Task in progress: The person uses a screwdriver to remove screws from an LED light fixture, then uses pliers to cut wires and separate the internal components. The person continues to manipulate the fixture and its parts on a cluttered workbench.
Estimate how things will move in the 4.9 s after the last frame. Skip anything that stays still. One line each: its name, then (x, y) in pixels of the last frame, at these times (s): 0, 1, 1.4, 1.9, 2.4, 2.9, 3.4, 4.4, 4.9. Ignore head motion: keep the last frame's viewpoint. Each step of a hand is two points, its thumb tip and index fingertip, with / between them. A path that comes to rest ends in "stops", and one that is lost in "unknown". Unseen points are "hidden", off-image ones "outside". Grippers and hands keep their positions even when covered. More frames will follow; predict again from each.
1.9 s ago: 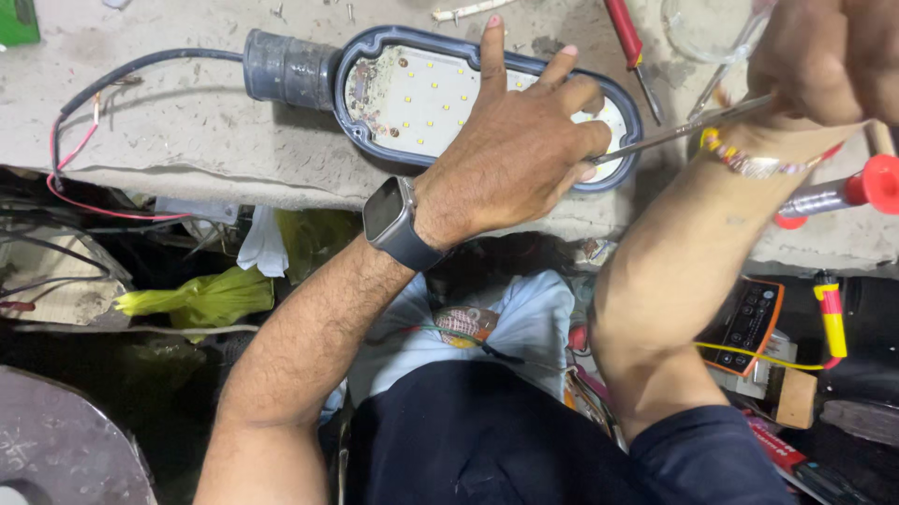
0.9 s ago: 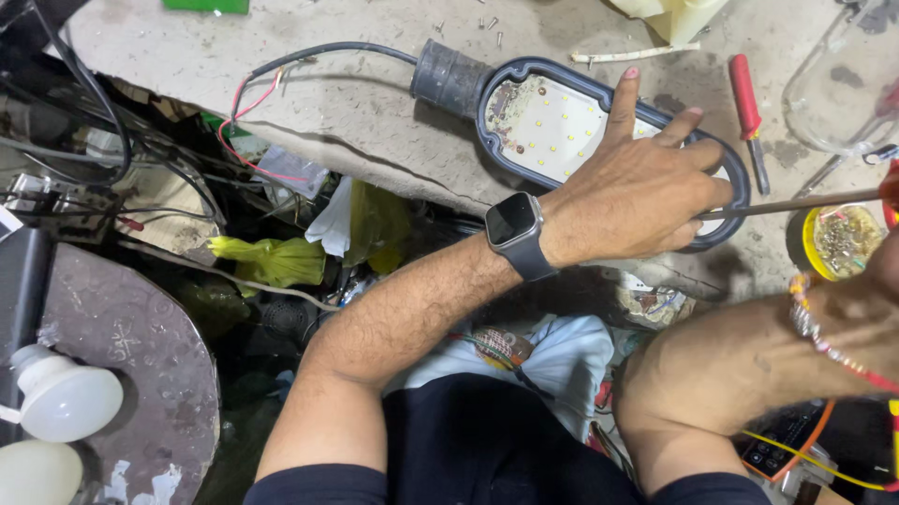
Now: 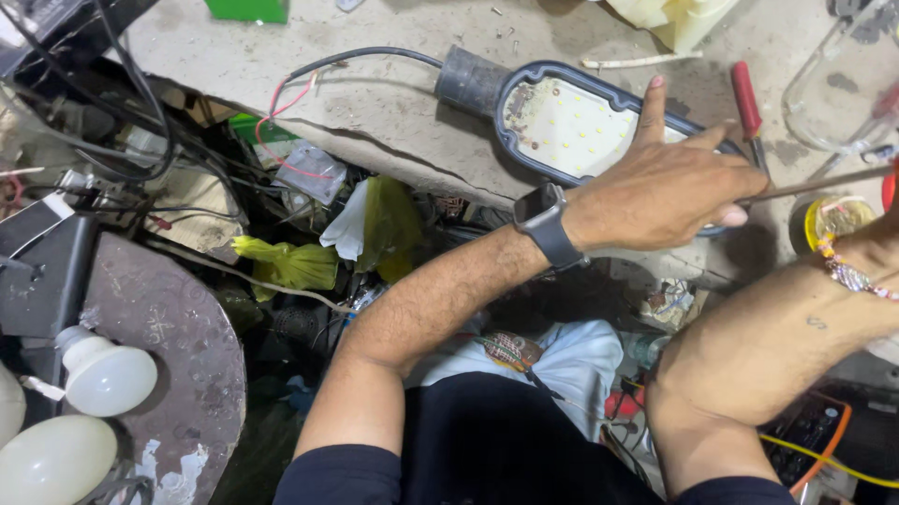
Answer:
long orange-handled screwdriver: (882, 173) (871, 169) (886, 161) outside (842, 91) (657, 36) (652, 21) (633, 31) (630, 43)
left hand: (736, 215)/(757, 184) (690, 204)/(696, 198) (688, 206)/(695, 202) (749, 128)/(727, 118) (568, 59)/(573, 36) (534, 127)/(542, 97) (539, 164)/(554, 84) (551, 200)/(552, 59) (555, 204)/(555, 60)
right hand: (783, 92)/(803, 71) (803, 187)/(829, 173) (833, 184)/(855, 154) outside (778, 115)/(844, 80) (603, 69)/(645, 37) outside outside/(740, 12) (841, 3)/(717, 52)

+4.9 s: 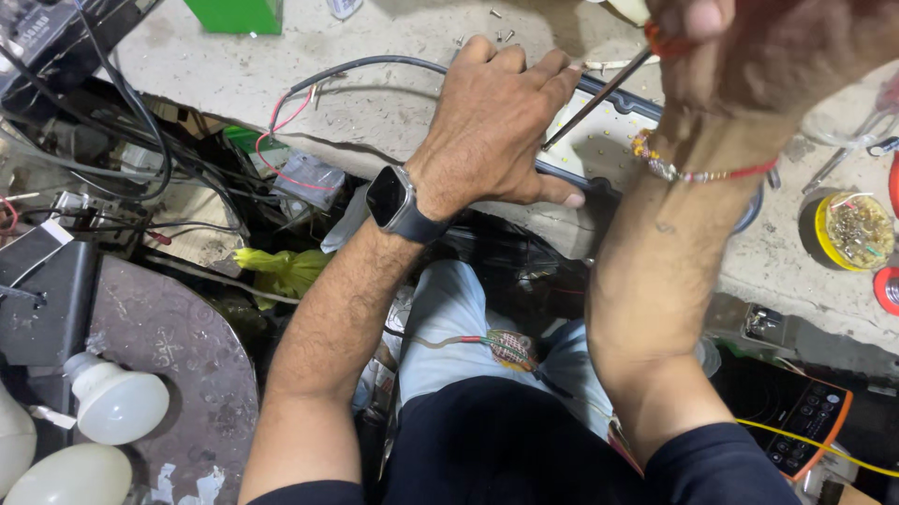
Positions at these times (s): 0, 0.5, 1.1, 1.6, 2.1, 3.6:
long orange-handled screwdriver: (655, 46) (671, 32) (673, 31) (652, 32) (661, 11) (642, 28)
left hand: (571, 215)/(570, 62) (599, 142)/(613, 56) (590, 130)/(581, 107) (579, 149)/(574, 99) (571, 153)/(564, 118) (580, 45)/(568, 52)
right hand: outside/(753, 56) outside (670, 20)/outside (590, 73)/(606, 21) (605, 61)/(625, 17) outside

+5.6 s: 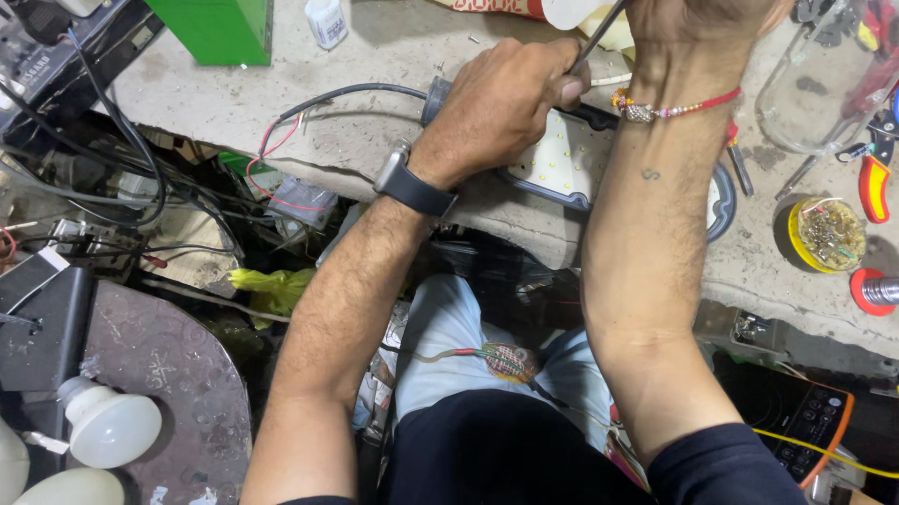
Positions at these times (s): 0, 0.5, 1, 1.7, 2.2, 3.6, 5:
long orange-handled screwdriver: hidden hidden (588, 43) (626, 23) (653, 9) (807, 133) (807, 133)
short red-handled screwdriver: (733, 140) (733, 140) (733, 140) (733, 140) (733, 140) hidden (841, 274)
left hand: (577, 82)/(563, 85) (599, 87)/(564, 82) (588, 74)/(579, 61) (575, 83)/outside (559, 123)/(574, 47) (607, 254)/(656, 110) (619, 262)/(642, 127)

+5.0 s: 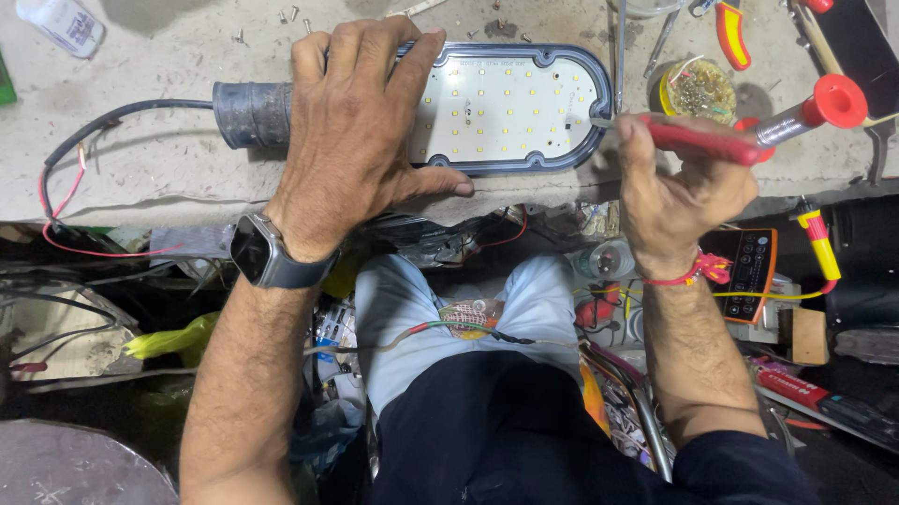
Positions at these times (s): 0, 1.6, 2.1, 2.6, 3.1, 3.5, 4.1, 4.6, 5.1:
grey lamp housing with cable: (424, 109) (424, 109) (424, 109) (424, 109) (453, 66) (442, 67) (464, 78) (469, 93) (483, 76)
short red-handled screwdriver: (681, 137) hidden outside stops
white oval LED plate: (457, 108) (476, 104) (478, 85) (481, 61) (575, 15) outside (559, 10) (574, 24) (566, 29)
dark grey rectangular driver cover: hidden hidden hidden (373, 97) (373, 97) (373, 97) (429, 81) (447, 75) (296, 42)
right hand: (639, 120)/(681, 112) outside (602, 84)/outside (548, 133)/(554, 18) (617, 106)/(660, 38) (565, 76)/(602, 19) (604, 32)/(638, 92) (619, 34)/(628, 52) (617, 43)/(635, 45)

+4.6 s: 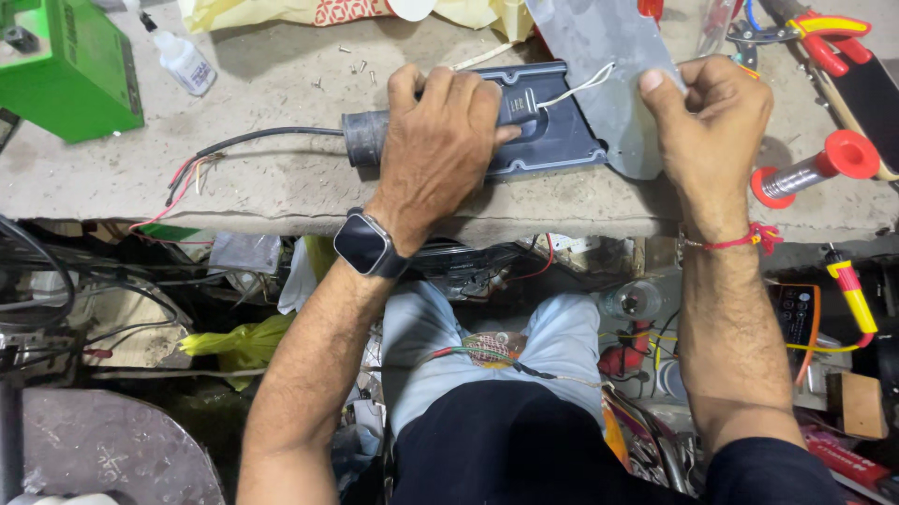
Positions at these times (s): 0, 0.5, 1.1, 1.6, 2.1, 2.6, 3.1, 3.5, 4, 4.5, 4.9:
grey lamp housing with cable: (513, 123) (527, 110) (527, 110) (527, 110) (526, 98) (525, 102) (509, 123) (496, 119) (530, 110) (527, 100) (504, 116)
white oval LED plate: (612, 67) (604, 72) (560, 69) (560, 69) (529, 70) (531, 79) (513, 92) (531, 69) (541, 102) stops
dark grey rectangular driver cover: (499, 107) (381, 76) (335, 66) (307, 59) stops
small red driver circuit board: hidden (466, 124) (466, 124) (454, 120) (465, 108) (476, 116) (462, 125) (481, 108) (493, 117) (484, 117) (465, 138)
red and yellow wire cutters: (747, 56) (747, 56) (747, 56) (747, 56) (747, 56) (747, 56) (747, 56) (747, 56) (763, 58) (682, 228) (602, 396)
left hand: (523, 132)/(487, 93) (359, 39)/(380, 26) (360, 57)/(333, 29) (421, 138)/(412, 100) (427, 135)/(440, 102) (445, 121)/(443, 125) (420, 127)/(434, 118) (430, 124)/(425, 114) (426, 127)/(430, 106) (425, 131)/(424, 113) (408, 171)/(410, 126)
right hand: (653, 78)/(661, 93) (651, 85)/(668, 87) (667, 120)/(688, 88) (494, 139)/(494, 103) (525, 121)/(530, 101) (511, 127)/(517, 108) (516, 120)/(513, 106) (524, 114)/(533, 82) (691, 40)/(703, 28) (684, 228)/(716, 153) (603, 478)/(588, 367)

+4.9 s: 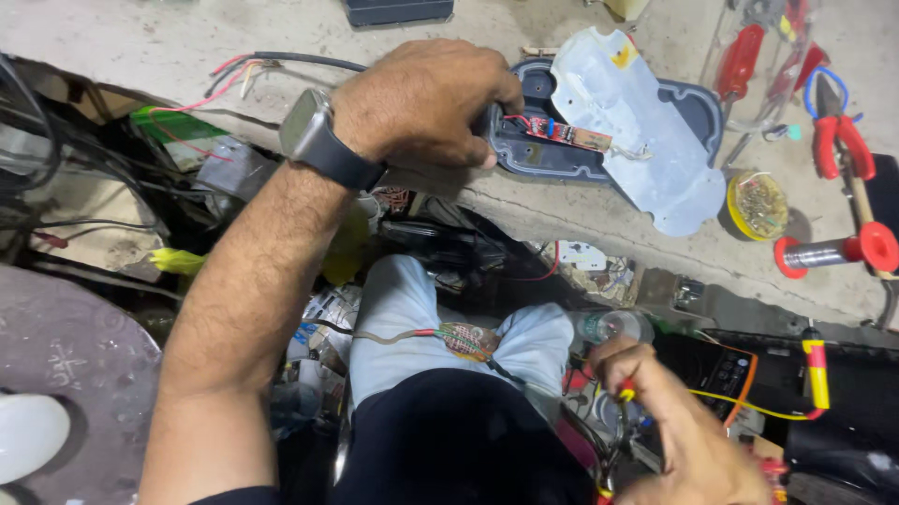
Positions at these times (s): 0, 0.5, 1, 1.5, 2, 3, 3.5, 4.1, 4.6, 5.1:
grey lamp housing with cable: (583, 123) (617, 112) (641, 103) (649, 97) (648, 123) (628, 118) (632, 117) stops
white oval LED plate: (638, 132) (665, 124) (695, 123) (705, 149) (613, 147) (600, 141) (611, 139) (677, 126) (701, 136) (657, 133)
small red driver circuit board: (567, 135) (592, 142) (620, 150) (622, 155) hidden hidden (580, 143) (598, 135) (614, 128) (597, 119)
red and yellow wire cutters: (618, 421) (595, 270) (600, 195) (613, 186) (610, 201) (601, 189) (607, 179) (863, 184) (688, 220) (673, 217)
left hand: (487, 152)/(502, 107) (522, 173)/(535, 119) (545, 181)/(560, 123) (559, 184)/(572, 131) (540, 193)/(551, 146) (545, 152)/(546, 134) (540, 148)/(546, 128) (628, 167)/(644, 131) (619, 152)/(622, 119) (601, 137)/(611, 109)
right hand: (607, 500)/(617, 391) (634, 308)/(545, 264) (630, 174)/(551, 209) (616, 212)/(591, 216) (624, 177)/(561, 214) (614, 179)/(567, 208) (605, 185)/(575, 205) (849, 234)/(790, 150) (652, 257)/(716, 188) (688, 228)/(620, 204)

